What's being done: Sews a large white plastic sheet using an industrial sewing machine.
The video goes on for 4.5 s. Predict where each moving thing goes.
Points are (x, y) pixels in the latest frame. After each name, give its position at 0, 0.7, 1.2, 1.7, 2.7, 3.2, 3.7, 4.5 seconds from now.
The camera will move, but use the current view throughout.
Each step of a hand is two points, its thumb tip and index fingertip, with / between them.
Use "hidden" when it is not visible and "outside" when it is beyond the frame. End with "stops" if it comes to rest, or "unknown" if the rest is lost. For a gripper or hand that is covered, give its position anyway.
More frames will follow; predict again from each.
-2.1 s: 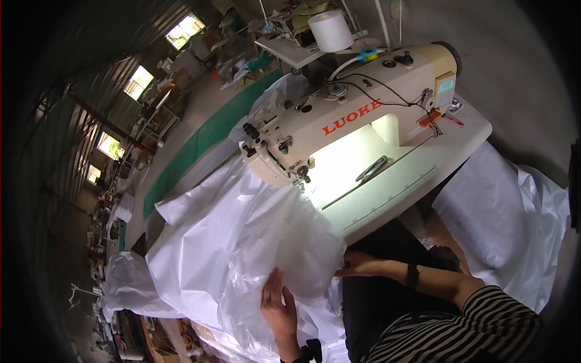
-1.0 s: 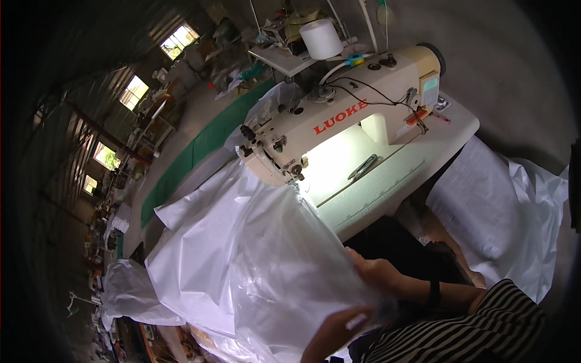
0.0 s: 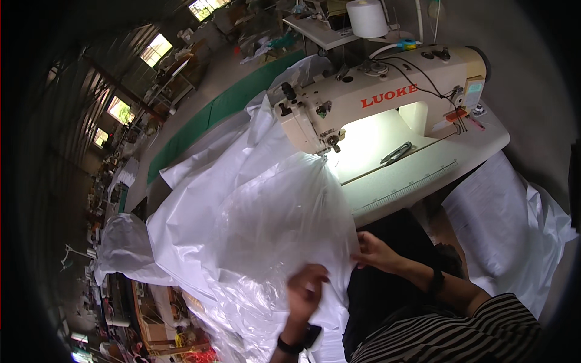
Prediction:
large white plastic sheet: (254, 231) (254, 206) (256, 213) (235, 227) (275, 235) (266, 236) (245, 219) (256, 236)
left hand: (320, 273)/(325, 274) (203, 226)/(192, 222) (257, 284)/(259, 261) (175, 314)/(173, 311) (171, 336)/(160, 333) (241, 238)/(220, 232) (222, 197)/(215, 190) outside
right hand: (350, 253)/(349, 242) (399, 239)/(399, 231) (351, 268)/(341, 262) (417, 266)/(418, 264) (421, 297)/(411, 282) (371, 314)/(362, 308) (364, 268)/(367, 249) (389, 251)/(392, 233)

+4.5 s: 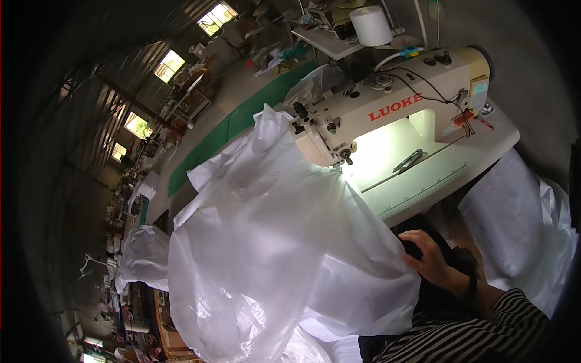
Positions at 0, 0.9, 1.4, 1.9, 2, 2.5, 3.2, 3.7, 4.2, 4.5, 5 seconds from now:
large white plastic sheet: (277, 245) (290, 244) (297, 239) (296, 241) (293, 242) (284, 237) (286, 234) (278, 236) (293, 237) stops
left hand: outside (211, 305)/(212, 307) (390, 304)/(379, 280) (368, 327)/(370, 332) (334, 324)/(344, 332) (286, 333)/(284, 326) (313, 324)/(315, 327) (357, 277)/(353, 270) (368, 274)/(368, 262) (309, 273)/(307, 266) (415, 291)/(418, 284)
right hand: (403, 257)/(406, 239) (418, 319)/(417, 316) (397, 281)/(392, 277) (407, 273)/(403, 252) (408, 274)/(402, 253) (383, 265)/(374, 241) (379, 253)/(379, 234) (394, 261)/(392, 245) (409, 266)/(407, 263) (413, 263)/(411, 260) (416, 260)/(411, 249)

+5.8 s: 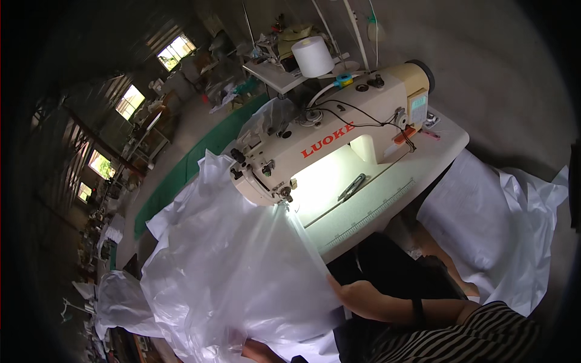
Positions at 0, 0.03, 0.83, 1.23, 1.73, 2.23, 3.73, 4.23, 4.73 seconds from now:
large white plastic sheet: (236, 272) (235, 271) (216, 260) (210, 261) (213, 259) (213, 256) (215, 264) (217, 272) (252, 297)
left hand: (234, 316)/(232, 310) (234, 312)/(232, 306) (272, 306)/(270, 301) (282, 246)/(278, 230) (292, 219)/(287, 219) (292, 221)/(288, 217) (225, 292)/(206, 280) (187, 261)/(171, 246) (214, 332)/(205, 333)
right hand: (348, 294)/(332, 275) (346, 291)/(330, 271) (312, 231)/(307, 228) (310, 227)/(301, 224) (303, 219)/(298, 212) (297, 213)/(302, 211) (300, 285)/(301, 286) (261, 298)/(260, 300) (348, 305)/(340, 302)

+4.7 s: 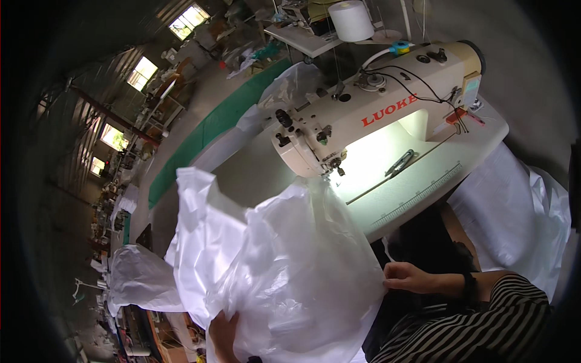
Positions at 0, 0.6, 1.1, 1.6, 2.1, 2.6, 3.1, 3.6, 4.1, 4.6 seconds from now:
large white plastic sheet: (281, 277) (280, 287) (303, 289) (296, 282) (299, 285) (300, 281) (297, 281) (294, 278) (289, 272) (280, 269)
left hand: (237, 313)/(226, 314) (264, 267)/(243, 254) (263, 274)/(256, 266) (383, 297)/(381, 297) (389, 295)/(375, 276) (416, 309)/(417, 305) (366, 235)/(358, 219) (371, 261)/(376, 248) (324, 249)/(311, 229) (297, 232)/(282, 213)
right hand: (384, 289)/(375, 285) (351, 289)/(348, 272) (408, 295)/(405, 290) (396, 282)/(393, 264) (397, 275)/(394, 254) (392, 267)/(386, 246) (396, 264)/(388, 248) (400, 263)/(388, 247) (374, 265)/(364, 246) (360, 255)/(354, 230)

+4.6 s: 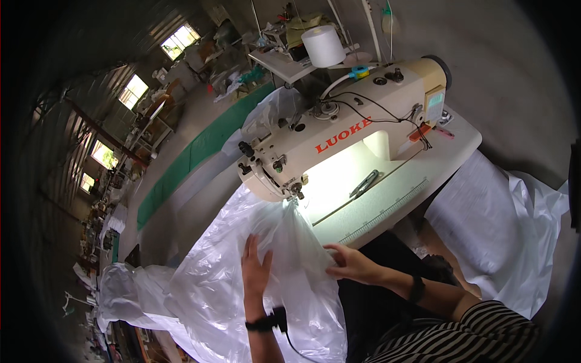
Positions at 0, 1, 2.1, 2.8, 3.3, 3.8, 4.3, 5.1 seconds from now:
large white plastic sheet: (254, 286) (270, 292) (265, 290) (252, 274) (235, 250) (243, 273) (251, 269) (245, 283)
left hand: (270, 252)/(256, 235) (353, 319)/(334, 305) (386, 311)/(386, 306) (264, 265)/(248, 251) (245, 229)/(231, 215) (247, 290)/(229, 281) (221, 263)/(208, 252) (304, 322)/(293, 311)
right hand: (328, 273)/(324, 250) (393, 329)/(388, 325) (379, 291)/(374, 267) (348, 295)/(332, 278) (315, 241)/(312, 225) (345, 274)/(345, 258) (391, 328)/(389, 321) (372, 304)/(369, 304)

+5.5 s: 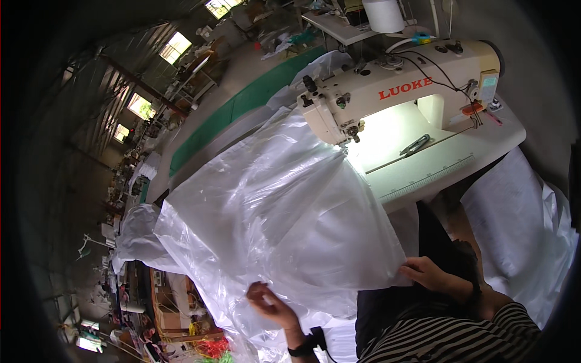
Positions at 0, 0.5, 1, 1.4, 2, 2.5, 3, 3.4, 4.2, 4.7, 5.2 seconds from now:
large white plastic sheet: (277, 227) (281, 228) (285, 228) (286, 221) (288, 225) (278, 209) (263, 199) (258, 216) (283, 206) (289, 218) (291, 220)
left hand: (270, 287)/(264, 286) (349, 287)/(347, 285) (344, 262)/(331, 250) (310, 229)/(301, 214) (364, 212)/(372, 195) (305, 204)/(295, 188) (289, 184)/(282, 171) (275, 225)/(258, 215) (273, 237)/(262, 217) (361, 277)/(346, 261) (387, 289)/(389, 282)
right hand: (402, 270)/(398, 272) (404, 276)/(401, 272) (403, 266)/(400, 245) (405, 265)/(404, 243) (409, 258)/(405, 237) (374, 249)/(368, 227) (372, 222)/(372, 201) (383, 263)/(380, 259) (393, 291)/(389, 286) (403, 276)/(401, 266) (388, 262)/(389, 237)

